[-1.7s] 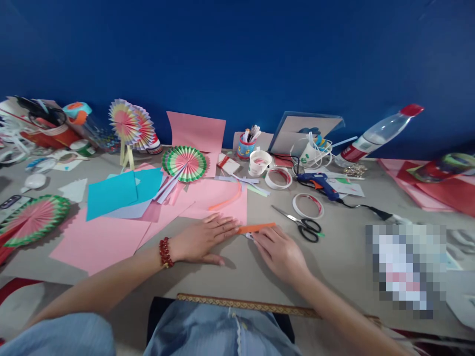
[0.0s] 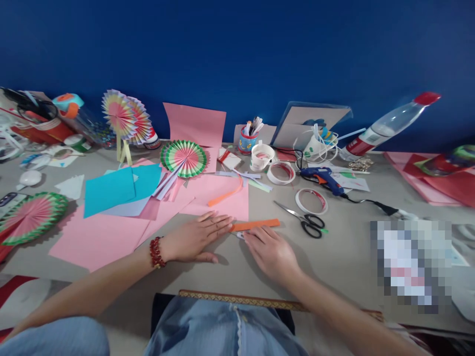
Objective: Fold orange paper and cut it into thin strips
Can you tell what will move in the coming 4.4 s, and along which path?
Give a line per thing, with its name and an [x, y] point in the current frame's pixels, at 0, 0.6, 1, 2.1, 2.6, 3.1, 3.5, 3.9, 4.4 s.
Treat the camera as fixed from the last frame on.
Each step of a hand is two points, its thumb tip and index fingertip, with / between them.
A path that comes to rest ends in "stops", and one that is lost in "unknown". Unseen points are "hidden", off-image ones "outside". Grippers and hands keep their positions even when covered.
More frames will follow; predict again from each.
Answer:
small craft knife: [241, 234] [236, 234] [236, 234] [227, 234] [224, 235] [224, 235] [223, 236] [222, 236] [221, 242]
left hand: [219, 263]/[235, 225] [216, 250]/[231, 224] [214, 231]/[231, 226] [213, 230]/[231, 227] [212, 232]/[230, 227] [210, 234]/[228, 227] [212, 231]/[228, 228] stops
right hand: [250, 239]/[242, 236] [246, 239]/[240, 236] [247, 239]/[240, 236] [237, 239]/[231, 237] [236, 241]/[229, 238] [234, 242]/[228, 238] [234, 241]/[227, 238] [232, 241]/[226, 239] [229, 248]/[223, 246]

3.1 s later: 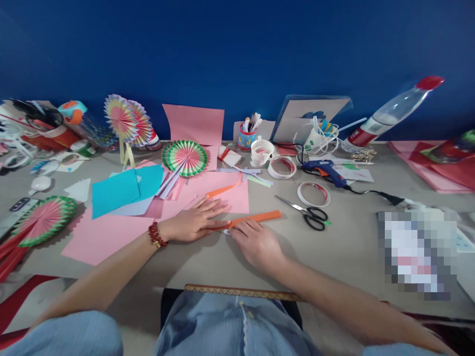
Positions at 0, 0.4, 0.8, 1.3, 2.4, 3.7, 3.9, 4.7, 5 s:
small craft knife: [228, 231] [227, 232] [225, 233] [225, 238] [244, 240] [286, 195] stops
folded orange paper: [247, 220] [247, 219] [247, 220] [247, 220] [245, 221] [246, 211] [242, 211] [238, 211] [238, 211]
thin curled orange paper scrap: [226, 189] [226, 189] [226, 189] [226, 189] [226, 189] [226, 189] [226, 189] [224, 156] [221, 159]
flat orange paper strip: hidden hidden hidden hidden hidden [261, 204] [248, 206] stops
left hand: [214, 230]/[231, 224] [216, 228]/[231, 224] [216, 227]/[232, 225] [216, 227]/[231, 225] [199, 238]/[202, 240] [213, 202]/[225, 200] [211, 196]/[224, 197] [215, 158]/[217, 162] [215, 153]/[220, 148]
right hand: [238, 237]/[231, 234] [237, 237]/[231, 235] [236, 237]/[229, 235] [233, 244]/[227, 242] [258, 241]/[249, 240] [289, 196]/[282, 194] stops

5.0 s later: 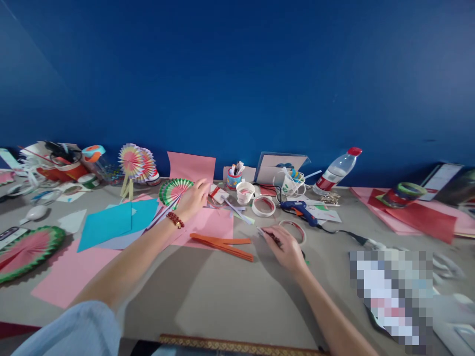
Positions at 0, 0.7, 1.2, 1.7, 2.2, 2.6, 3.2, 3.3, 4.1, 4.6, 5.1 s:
small craft knife: [263, 232] [264, 232] [264, 234] [264, 234] [260, 236] [248, 258] [247, 269] [246, 268] [243, 271] stops
folded orange paper: [222, 247] [228, 255] [224, 251] [200, 258] [207, 243] [214, 266] [217, 265] [216, 264] [203, 262] stops
left hand: [205, 191]/[211, 187] [212, 239]/[219, 241] [214, 244]/[215, 232] [205, 245]/[209, 247] [201, 244]/[209, 243] [213, 264]/[219, 263] [215, 267]/[220, 265] [215, 264]/[219, 263] [218, 305]/[235, 264] stops
right hand: [266, 233]/[261, 233] [266, 233]/[262, 233] [264, 235]/[260, 234] [263, 235]/[260, 234] [262, 236]/[257, 236] [256, 260]/[248, 259] [258, 274]/[248, 270] [256, 272]/[248, 271] [254, 274]/[247, 272] [254, 277]/[248, 275] [253, 279]/[247, 278]

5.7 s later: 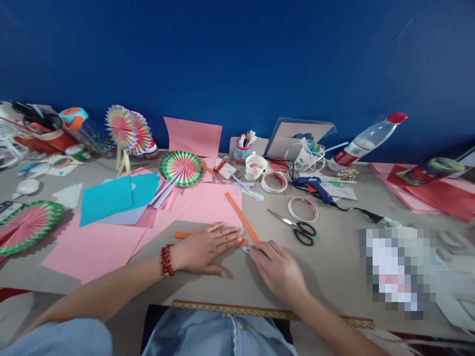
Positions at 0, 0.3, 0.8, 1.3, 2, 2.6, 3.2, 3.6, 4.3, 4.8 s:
small craft knife: [247, 249] [246, 250] [243, 249] [241, 249] [234, 247] [229, 246] [227, 246] [224, 245] [229, 244] [235, 243]
folded orange paper: [211, 238] [211, 239] [227, 241] [231, 241] [226, 239] [224, 239] [222, 240] [220, 239] [225, 238] [229, 237]
left hand: [229, 278]/[246, 240] [229, 278]/[246, 240] [223, 271]/[239, 233] [219, 280]/[236, 238] [214, 276]/[229, 235] [212, 278]/[226, 235] [210, 276]/[225, 233] [206, 277]/[221, 235] [212, 280]/[226, 234] [217, 280]/[228, 233]
right hand: [257, 256]/[250, 253] [254, 256]/[247, 251] [253, 254]/[247, 254] [249, 253]/[245, 253] [244, 252]/[238, 250] [241, 253]/[236, 250] [235, 252]/[231, 247] [233, 251]/[229, 247] [237, 248]/[233, 247] [243, 247]/[239, 246]

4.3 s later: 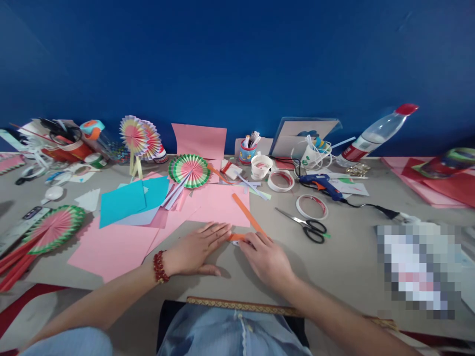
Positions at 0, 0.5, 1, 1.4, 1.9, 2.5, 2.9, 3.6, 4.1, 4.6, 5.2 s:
small craft knife: [237, 243] [244, 243] [241, 242] [239, 244] [233, 242] [228, 244] [224, 243] [223, 243] [218, 243] stops
left hand: [223, 278]/[234, 234] [228, 278]/[236, 232] [229, 278]/[237, 231] [229, 278]/[236, 232] [217, 269]/[230, 228] [214, 272]/[229, 233] [213, 270]/[229, 233] unknown
right hand: [246, 247]/[242, 246] [252, 246]/[247, 245] [251, 247]/[244, 245] [247, 250]/[241, 246] [242, 249]/[238, 245] [238, 251]/[234, 247] [230, 250]/[227, 246] [230, 250]/[226, 246] [228, 249]/[223, 246] stops

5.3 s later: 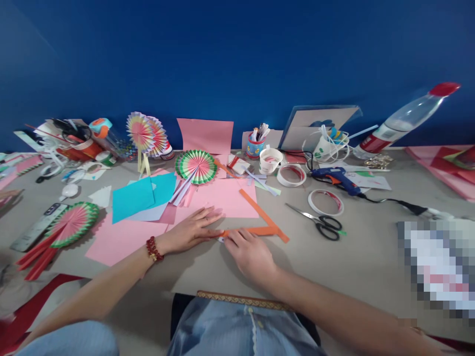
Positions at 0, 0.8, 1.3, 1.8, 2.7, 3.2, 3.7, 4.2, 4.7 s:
small craft knife: [223, 239] [222, 239] [222, 239] [221, 239] [221, 239] [218, 240] [218, 241] [233, 261] [266, 245]
folded orange paper: [242, 231] [238, 227] [238, 227] [235, 228] [235, 227] [234, 227] [233, 226] [234, 225] [238, 224]
left hand: [211, 237]/[228, 233] [209, 234]/[225, 234] [207, 233]/[226, 232] [201, 242]/[217, 235] [206, 237]/[220, 233] [205, 236]/[221, 233] [202, 233]/[221, 233] [215, 244]/[218, 231] [217, 228]/[217, 226]
right hand: [232, 245]/[228, 243] [231, 245]/[227, 243] [230, 244]/[227, 242] [230, 245]/[227, 243] [230, 245]/[227, 244] [228, 246]/[225, 244] [228, 247]/[224, 245] [246, 263]/[241, 263] [279, 249]/[270, 248]

